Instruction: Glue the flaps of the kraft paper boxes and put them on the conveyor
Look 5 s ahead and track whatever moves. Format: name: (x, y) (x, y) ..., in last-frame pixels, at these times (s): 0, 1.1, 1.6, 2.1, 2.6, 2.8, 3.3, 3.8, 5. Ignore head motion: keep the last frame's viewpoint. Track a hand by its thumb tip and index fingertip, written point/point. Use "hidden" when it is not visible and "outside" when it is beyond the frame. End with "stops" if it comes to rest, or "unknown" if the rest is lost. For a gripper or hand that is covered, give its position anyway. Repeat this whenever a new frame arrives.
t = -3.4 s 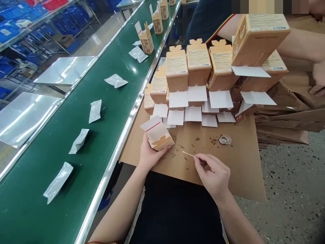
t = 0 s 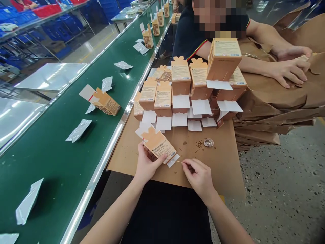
cotton swab: (180, 162) (196, 167) (196, 161) (202, 157) (216, 146) (214, 144) (194, 158) (181, 163) (200, 162)
kraft paper box: (159, 145) (157, 151) (78, 138) (83, 122) stops
kraft paper box: (148, 94) (148, 94) (148, 94) (149, 93) (125, 129) (147, 145) (154, 144) (156, 145) (82, 141)
left hand: (166, 154)/(151, 144) (163, 160)/(149, 148) (97, 145)/(72, 145) (147, 89)/(141, 92) (125, 129)/(125, 119) (150, 152)/(149, 144) (160, 149)/(154, 144) (163, 153)/(155, 144) (97, 145)/(70, 144)
right hand: (185, 161)/(181, 167) (205, 170)/(204, 175) (203, 167)/(204, 170) (212, 162)/(209, 165) (224, 148)/(218, 151) (218, 144)/(213, 148) (202, 159)/(198, 162) (188, 164)/(184, 169) (208, 166)/(209, 167)

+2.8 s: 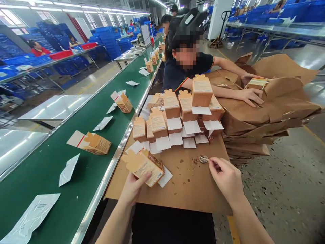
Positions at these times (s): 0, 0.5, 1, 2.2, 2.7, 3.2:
cotton swab: (207, 159) (190, 175) (179, 182) (197, 179) (207, 163) (207, 160)
kraft paper box: (146, 166) (152, 165) (154, 166) (69, 172) (115, 116) (115, 116)
kraft paper box: (140, 129) (140, 129) (140, 129) (140, 129) (139, 129) (128, 157)
left hand: (150, 173)/(148, 165) (159, 169)/(153, 165) (162, 173)/(154, 165) (96, 171)/(70, 172) (132, 130)/(131, 131) (133, 163)/(132, 156)
right hand: (210, 160)/(208, 164) (198, 175)/(195, 179) (186, 182)/(183, 189) (204, 182)/(206, 184) (214, 166)/(216, 170) (211, 160)/(210, 164)

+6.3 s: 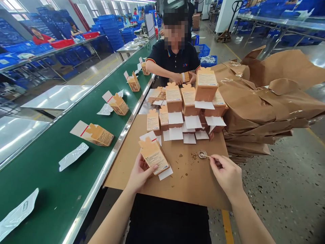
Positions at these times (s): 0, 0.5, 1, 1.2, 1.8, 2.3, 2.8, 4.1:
cotton swab: (206, 156) (172, 177) (188, 177) (188, 177) (188, 175) (197, 167) (207, 158) (187, 176)
kraft paper box: (154, 155) (156, 153) (161, 166) (161, 166) (73, 161) (122, 94) stops
kraft paper box: (153, 122) (153, 122) (153, 122) (153, 122) (153, 122) (153, 122) (148, 126) (157, 166)
left hand: (156, 165)/(150, 153) (161, 163)/(154, 153) (167, 177)/(160, 162) (167, 176)/(161, 162) (95, 164)/(79, 164) (88, 164)/(66, 166) (151, 129)/(149, 126) (164, 178)/(156, 163)
right hand: (212, 155)/(209, 160) (176, 176)/(173, 183) (196, 178)/(193, 184) (197, 179)/(194, 185) (194, 178)/(195, 182) unknown

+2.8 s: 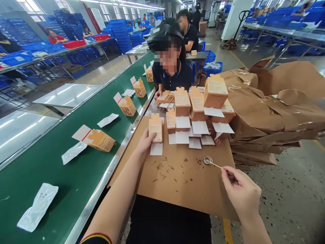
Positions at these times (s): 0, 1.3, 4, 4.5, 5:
cotton swab: (215, 165) (194, 181) (219, 177) (217, 161) (207, 171)
kraft paper box: (155, 128) (163, 169) (132, 95) stops
kraft paper box: hidden hidden (167, 97) (166, 123) (164, 153)
left hand: (158, 131)/(156, 129) (170, 182)/(162, 166) (156, 100)/(155, 106) unknown
right hand: (224, 168)/(221, 172) (202, 185)/(200, 190) (228, 184)/(227, 186) (225, 164)/(220, 168) (213, 172)/(210, 175)

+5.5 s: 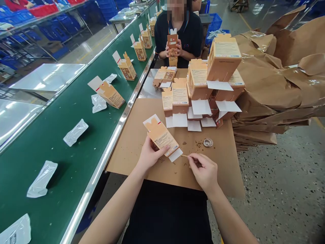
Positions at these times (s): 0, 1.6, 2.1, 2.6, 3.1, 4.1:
cotton swab: (186, 156) hidden (222, 166) (219, 147) (194, 154) (194, 164)
kraft paper box: (162, 136) (73, 136) (102, 67) stops
kraft paper box: hidden (142, 84) (147, 100) (153, 117) (160, 137) (168, 149)
left hand: (171, 147)/(161, 136) (94, 146)/(62, 147) unknown

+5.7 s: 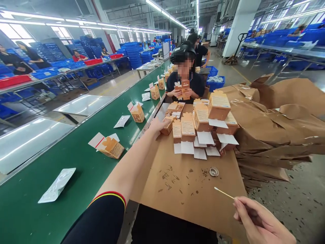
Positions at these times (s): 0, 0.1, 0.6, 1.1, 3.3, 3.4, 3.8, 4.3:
cotton swab: hidden (226, 187) (218, 172) (179, 189) (225, 186) (224, 179) (218, 173) (180, 187)
kraft paper box: (167, 125) (166, 125) (163, 162) (167, 163) (115, 143) stops
kraft paper box: (185, 89) (185, 89) (185, 89) (185, 89) (159, 118) (160, 119) (168, 161) (169, 162)
left hand: (170, 120)/(161, 118) (169, 125)/(162, 121) (163, 167)/(162, 160) (171, 172)/(167, 161) (159, 121)/(154, 119) (159, 124)/(152, 120) (161, 171)/(158, 163) (173, 176)/(166, 164)

